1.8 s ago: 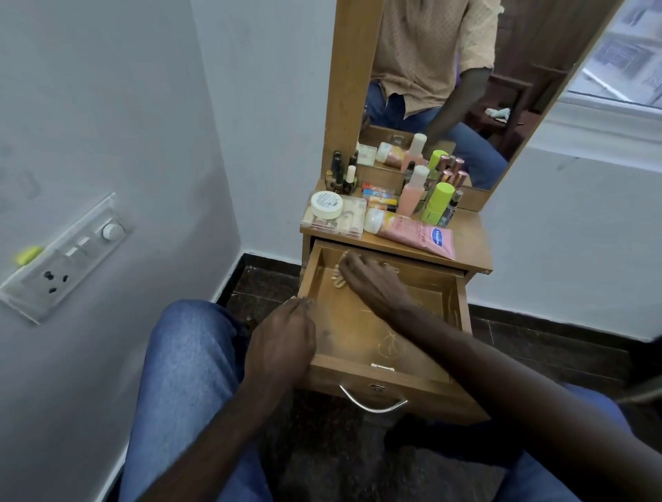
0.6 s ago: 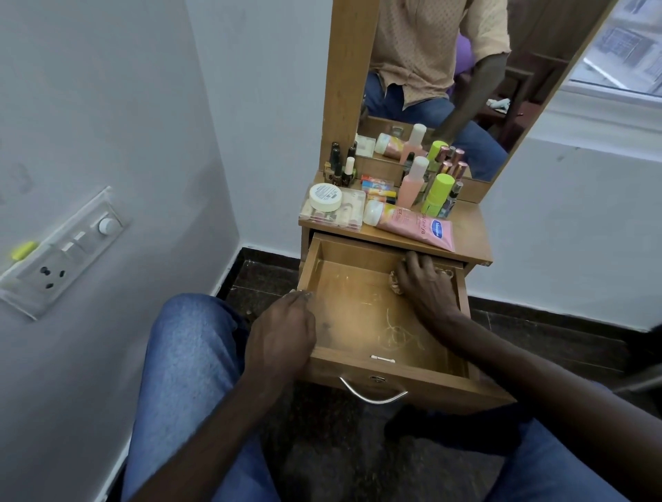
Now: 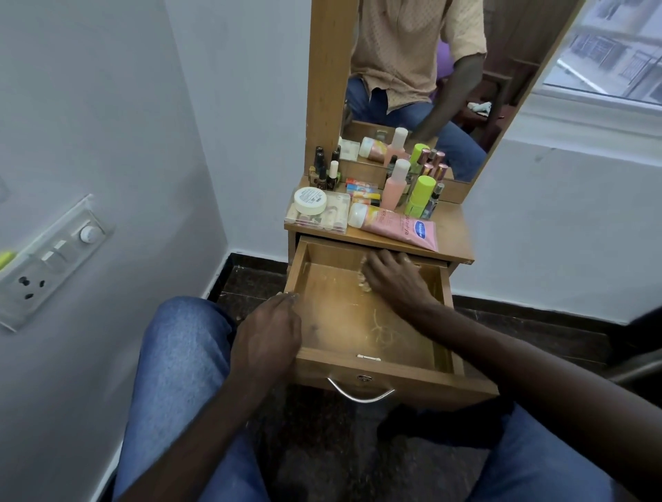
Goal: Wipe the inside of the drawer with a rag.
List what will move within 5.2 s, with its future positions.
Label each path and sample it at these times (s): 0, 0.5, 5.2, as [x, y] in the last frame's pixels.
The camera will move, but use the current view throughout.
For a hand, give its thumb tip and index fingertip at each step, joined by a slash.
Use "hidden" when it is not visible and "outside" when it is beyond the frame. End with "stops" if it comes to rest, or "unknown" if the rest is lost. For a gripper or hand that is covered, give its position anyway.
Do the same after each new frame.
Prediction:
orange checkered rag: [367, 279] [386, 274] hidden
right hand: [385, 284]/[370, 261] [393, 278]/[393, 273] unknown

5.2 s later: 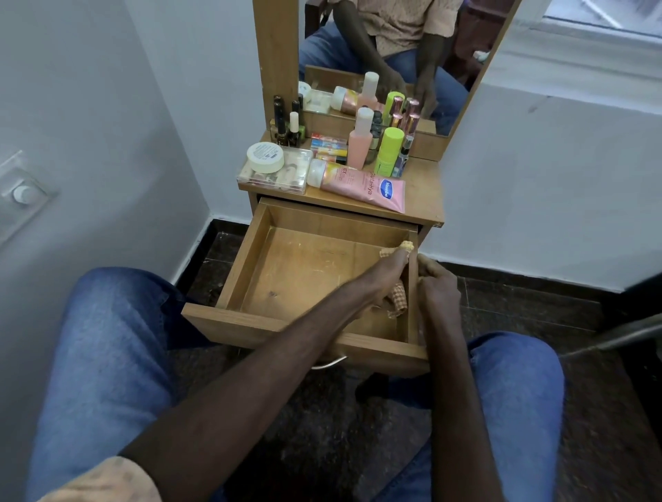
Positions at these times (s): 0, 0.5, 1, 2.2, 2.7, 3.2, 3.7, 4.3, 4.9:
orange checkered rag: hidden [397, 279] [377, 279] [356, 289] [349, 283] [372, 263] [363, 259] [366, 267] [361, 268]

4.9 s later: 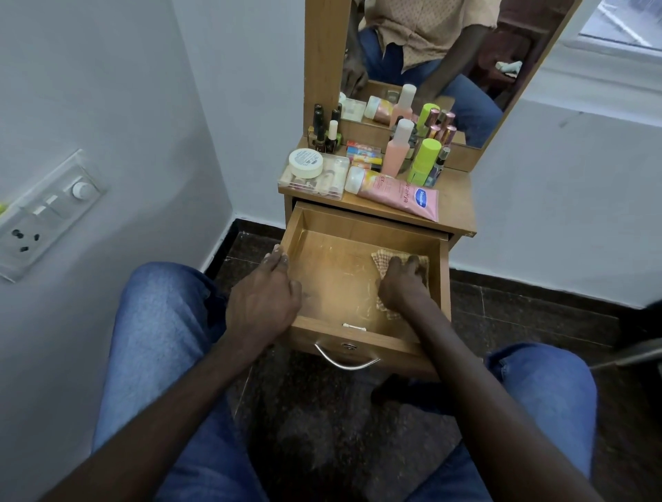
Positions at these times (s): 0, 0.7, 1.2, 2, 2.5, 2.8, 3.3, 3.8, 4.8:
orange checkered rag: [391, 273] [394, 272] [394, 271] [388, 273] [384, 274] [384, 288] [379, 279] [373, 275] [358, 293]
right hand: [383, 284]/[392, 260] [392, 283]/[398, 255] [391, 284]/[401, 265] [387, 286]/[393, 258] [386, 283]/[387, 256] [376, 301]/[394, 278] [371, 293]/[388, 260] [364, 290]/[380, 258] [356, 305]/[366, 278]

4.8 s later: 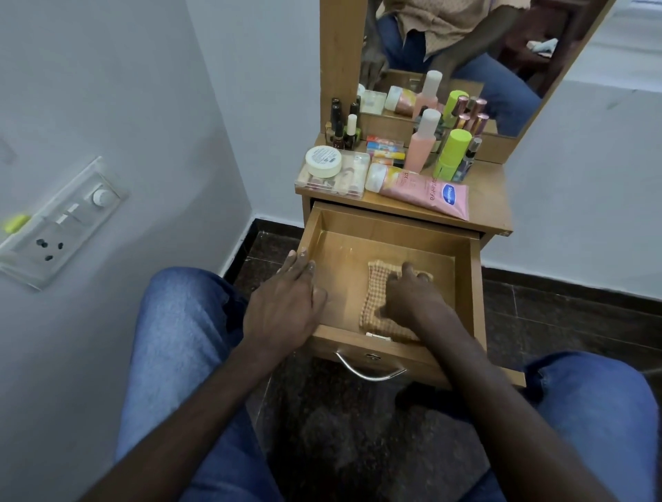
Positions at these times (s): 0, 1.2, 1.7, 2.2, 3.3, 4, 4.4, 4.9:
orange checkered rag: [383, 296] [343, 257] [330, 252] [348, 242] [360, 241] [324, 309] [325, 302] [330, 266]
left hand: [319, 281]/[311, 262] [312, 277]/[303, 257] [300, 277]/[304, 256] [295, 282]/[302, 255] [294, 285]/[303, 258] [297, 281]/[302, 259] [296, 283]/[301, 261] [301, 280]/[304, 259]
right hand: [380, 309]/[391, 280] [337, 273]/[354, 243] [315, 272]/[330, 240] [319, 255]/[325, 232] [331, 269]/[334, 249] [321, 311]/[317, 308] [327, 313]/[316, 306] [321, 285]/[318, 265]

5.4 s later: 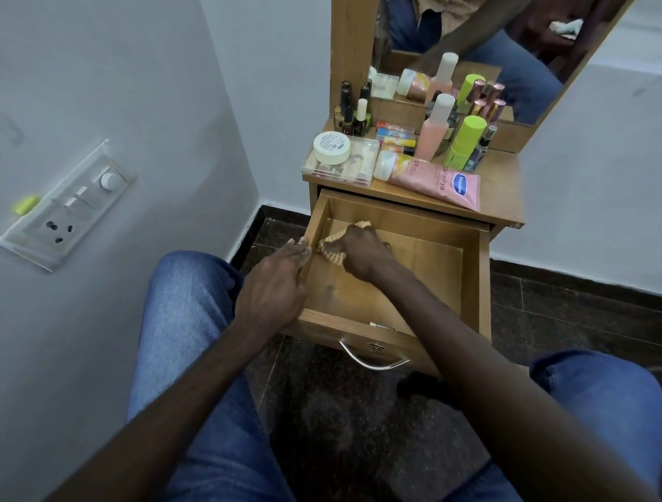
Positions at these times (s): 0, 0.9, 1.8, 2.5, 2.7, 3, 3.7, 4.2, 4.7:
orange checkered rag: [339, 244] [361, 264] [357, 231] [358, 231] [351, 231] [335, 232] [330, 237] [346, 228] [340, 281]
right hand: [347, 254]/[329, 243] [331, 301]/[323, 289] [334, 254]/[333, 232] [335, 245]/[334, 227] [342, 243]/[334, 222] [337, 233]/[337, 232] [332, 244]/[332, 241] [337, 247]/[329, 230] [342, 303]/[331, 290]

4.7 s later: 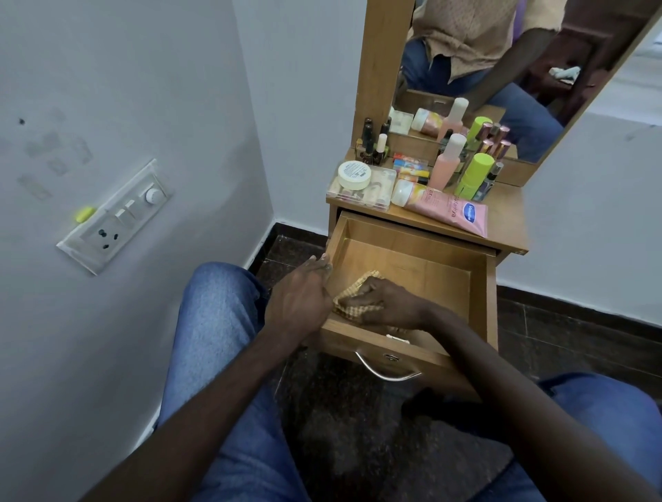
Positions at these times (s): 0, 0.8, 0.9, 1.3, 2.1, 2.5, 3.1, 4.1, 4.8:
orange checkered rag: [357, 296] [374, 292] [398, 273] [434, 270] [428, 269] [427, 270] [426, 286] [361, 313] [433, 322]
right hand: [359, 317]/[348, 304] [379, 300]/[359, 288] [399, 286]/[388, 263] [428, 288]/[430, 259] [436, 296]/[432, 255] [433, 296]/[435, 262] [438, 301]/[450, 277] [358, 317]/[354, 308] [429, 324]/[429, 318]

